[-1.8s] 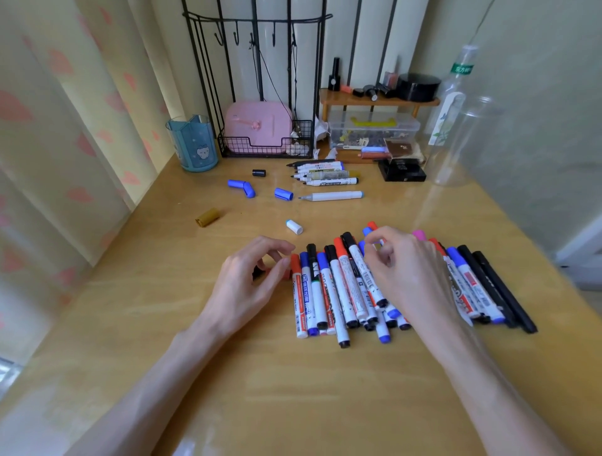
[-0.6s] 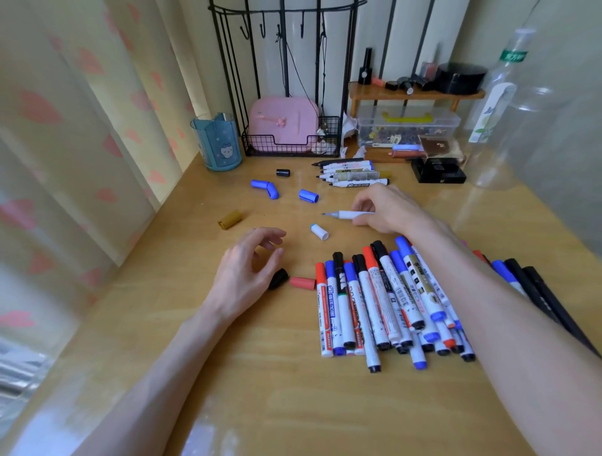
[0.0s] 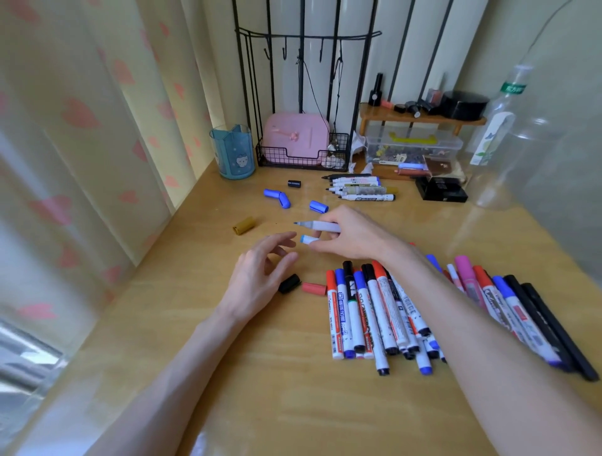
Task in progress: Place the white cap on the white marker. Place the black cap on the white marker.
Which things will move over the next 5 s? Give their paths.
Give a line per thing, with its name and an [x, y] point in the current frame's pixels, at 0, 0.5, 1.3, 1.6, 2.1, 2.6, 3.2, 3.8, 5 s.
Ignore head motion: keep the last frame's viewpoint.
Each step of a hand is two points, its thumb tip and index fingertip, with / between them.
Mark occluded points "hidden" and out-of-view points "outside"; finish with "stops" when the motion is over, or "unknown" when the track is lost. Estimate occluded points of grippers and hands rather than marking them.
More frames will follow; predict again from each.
white marker with light blue end: [325, 227] [356, 245] [369, 267] [368, 271] [360, 277] [408, 262] [417, 281] [418, 305] [418, 305]
white cap: [309, 240] [307, 257] [319, 268] [322, 271] [325, 273] [369, 239] [398, 256] stops
left hand: [293, 255]/[296, 235] [304, 265]/[302, 257] [316, 273]/[316, 266] [318, 275]/[320, 271] [327, 274]/[328, 275] [332, 275]/[328, 238] [323, 270]/[328, 255] [321, 267]/[324, 251] [316, 212]/[313, 196]
right hand: [309, 244]/[320, 243] [338, 251]/[342, 224] [383, 275]/[368, 255] [383, 277]/[365, 257] [368, 280]/[359, 266] [398, 265]/[395, 247] [408, 271]/[417, 258] [404, 260]/[408, 249] [338, 186]/[351, 169]

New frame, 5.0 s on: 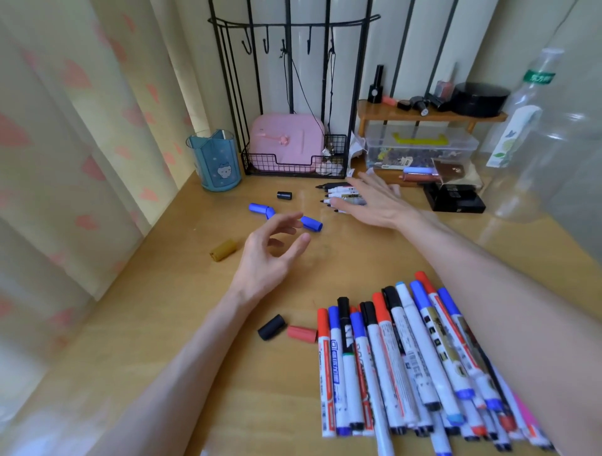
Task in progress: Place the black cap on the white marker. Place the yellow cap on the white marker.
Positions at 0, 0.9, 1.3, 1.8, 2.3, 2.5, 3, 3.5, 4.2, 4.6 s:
large black cap: [272, 327] [272, 327] [272, 327] [272, 327] [272, 327] [272, 327] [272, 327] [273, 325] [280, 308] [304, 332]
grey-white paint marker with gold end: hidden hidden hidden hidden hidden hidden hidden [335, 264] [352, 304] [355, 332]
white marker with black end: hidden hidden [380, 240] [377, 250] [371, 264] [357, 271] [336, 279] [349, 304] stops
bunch of uncapped markers: [342, 195] [346, 207] [347, 212] [353, 222] [341, 241] [325, 246] stops
left hand: [306, 235]/[302, 215] [315, 245]/[306, 219] [317, 252]/[309, 229] [316, 263]/[312, 243] [278, 283]/[277, 261] [269, 286]/[271, 265] [261, 290]/[265, 268] [283, 337]/[276, 310] [282, 323]/[277, 311] [309, 349]/[305, 333]
right hand: [332, 199]/[349, 176] [337, 232]/[350, 179] [338, 242]/[349, 182] [357, 259]/[353, 195] [355, 266]/[346, 218] [340, 270]/[329, 223] [341, 270]/[329, 225] [346, 273]/[347, 256] [369, 305]/[355, 296] [361, 336]/[349, 324]

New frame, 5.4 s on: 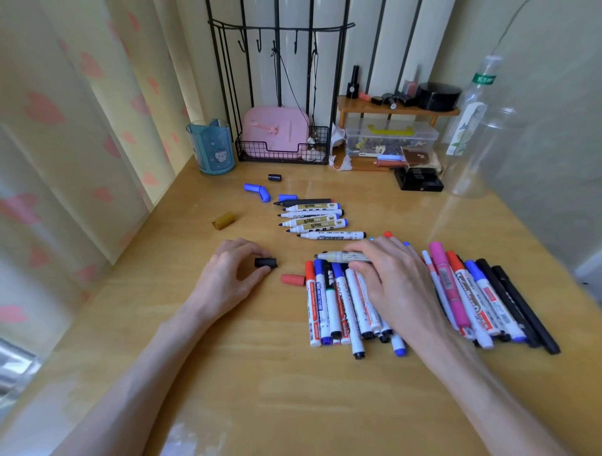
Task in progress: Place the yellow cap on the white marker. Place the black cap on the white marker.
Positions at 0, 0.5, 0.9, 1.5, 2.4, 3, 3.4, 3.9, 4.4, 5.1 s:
mustard yellow cap: [224, 220] [224, 221] [254, 233] [292, 262] [305, 268] [300, 262] [307, 259] [324, 252] [427, 250] hidden
grey-white paint marker with gold end: [346, 257] [352, 241] [371, 242] [357, 258] [339, 270] [342, 266] [349, 265] [369, 273] [450, 274] hidden
left hand: [264, 268]/[266, 258] [227, 230]/[214, 217] [257, 239]/[253, 230] [296, 270]/[293, 255] [312, 274]/[310, 261] [306, 268]/[305, 256] [296, 265]/[300, 254] [311, 255]/[315, 231] [337, 262]/[349, 244] [293, 250]/[308, 236]
right hand: [356, 263]/[351, 251] [355, 248]/[351, 232] [368, 247]/[363, 231] [363, 264]/[355, 247] [344, 271]/[337, 253] [338, 268]/[332, 249] [344, 265]/[338, 248] [348, 271]/[347, 256] [428, 263]/[435, 252] [406, 248]/[406, 237]

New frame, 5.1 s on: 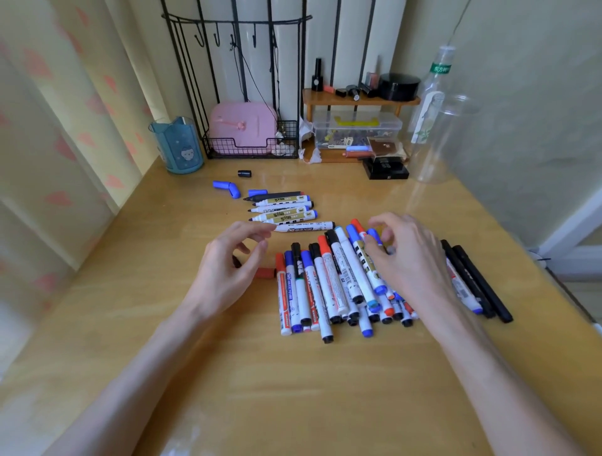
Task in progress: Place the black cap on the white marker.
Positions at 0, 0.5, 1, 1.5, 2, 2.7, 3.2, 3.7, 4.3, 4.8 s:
large black cap: [236, 261] [236, 261] [237, 254] [264, 262] [270, 265] [247, 251] [265, 267] [228, 271] stops
white marker with black end: [303, 227] [295, 227] [289, 219] [319, 255] [309, 261] [313, 253] [306, 264] [313, 256] stops
left hand: [260, 242]/[274, 228] [217, 263]/[230, 243] [235, 258]/[235, 252] [265, 272]/[261, 261] [270, 267]/[275, 257] [251, 258]/[252, 241] [273, 271]/[275, 258] [234, 276]/[236, 263] [235, 271]/[237, 261] [238, 275]/[235, 256]
right hand: [369, 234]/[369, 223] [305, 219]/[302, 215] [281, 221]/[280, 212] [328, 258]/[320, 252] [314, 263]/[305, 252] [326, 256]/[316, 246] [311, 267]/[302, 257] [318, 263]/[316, 252] [327, 263]/[321, 250] [332, 262]/[323, 251]

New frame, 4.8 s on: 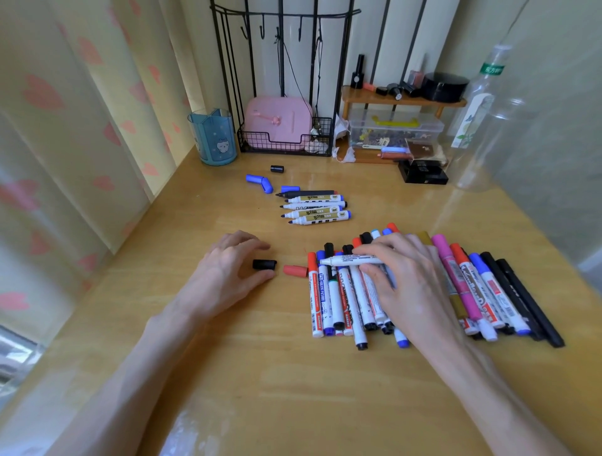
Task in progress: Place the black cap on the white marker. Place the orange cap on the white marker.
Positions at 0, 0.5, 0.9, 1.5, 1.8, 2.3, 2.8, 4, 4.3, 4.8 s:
large black cap: [264, 265] [290, 268] [296, 268] [250, 264] [252, 260] [256, 265] stops
white marker with black end: [354, 260] [339, 263] [330, 266] [294, 274] [266, 260] [285, 285] stops
orange-red cap: [294, 271] hidden hidden hidden hidden [292, 263] [277, 246] [277, 242] [286, 249] [286, 240]
white marker with gold label and blue end: [321, 218] [321, 218] [321, 218] [321, 218] [321, 218] [321, 218] [321, 218] [314, 237] [321, 242] [343, 218]
left hand: [269, 271]/[267, 252] [300, 275]/[293, 265] [304, 274]/[306, 264] [257, 265]/[248, 260] [261, 262]/[248, 259] [258, 252]/[253, 250] [271, 254]/[271, 247] [277, 245]/[283, 238] [285, 251]/[294, 244] [285, 244]/[291, 237]
right hand: [369, 266]/[360, 254] [358, 265]/[347, 254] [350, 265]/[338, 254] [297, 282]/[296, 273] [262, 276]/[270, 268] [282, 259]/[289, 252] [310, 240]/[303, 217] [323, 242]/[321, 232] [339, 246]/[326, 239] [358, 223]/[349, 211]

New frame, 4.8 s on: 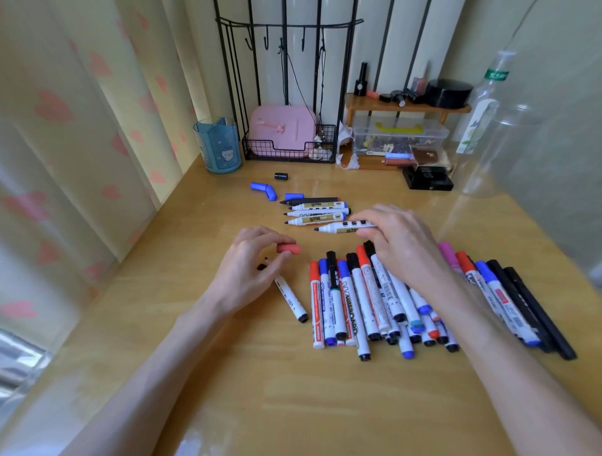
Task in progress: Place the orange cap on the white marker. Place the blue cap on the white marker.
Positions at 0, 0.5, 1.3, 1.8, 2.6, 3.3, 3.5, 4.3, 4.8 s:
orange-red cap: [289, 248] [292, 273] stops
white marker with gold label and blue end: [346, 227] [347, 216] [338, 219] [308, 231] [302, 240] [336, 234] [387, 237] [420, 261] hidden
blue cap: [271, 193] [271, 193] [271, 209] [269, 237] [272, 245] [295, 239] [346, 224] [405, 241] hidden
left hand: [288, 253]/[294, 245] [265, 216]/[281, 203] [270, 212]/[270, 210] [272, 244]/[271, 234] [277, 247]/[278, 236] [301, 242]/[300, 228] [320, 252]/[319, 210] [305, 257]/[318, 239] [263, 251]/[278, 232]
right hand: [362, 231]/[352, 219] [358, 223]/[351, 209] [348, 225]/[340, 212] [323, 236]/[312, 222] [320, 245]/[308, 231] [329, 241]/[327, 223] [375, 239]/[379, 226] [404, 255]/[422, 247] [337, 237]/[341, 218]

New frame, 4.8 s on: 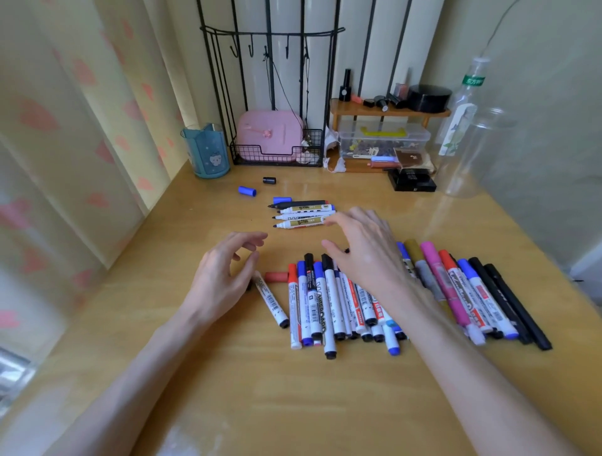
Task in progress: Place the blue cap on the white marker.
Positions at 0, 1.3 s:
white marker with gold label and blue end: [302, 223] [327, 203]
left hand: [252, 255]/[266, 236] [281, 203]/[285, 193]
right hand: [324, 239]/[327, 220] [344, 219]/[345, 203]

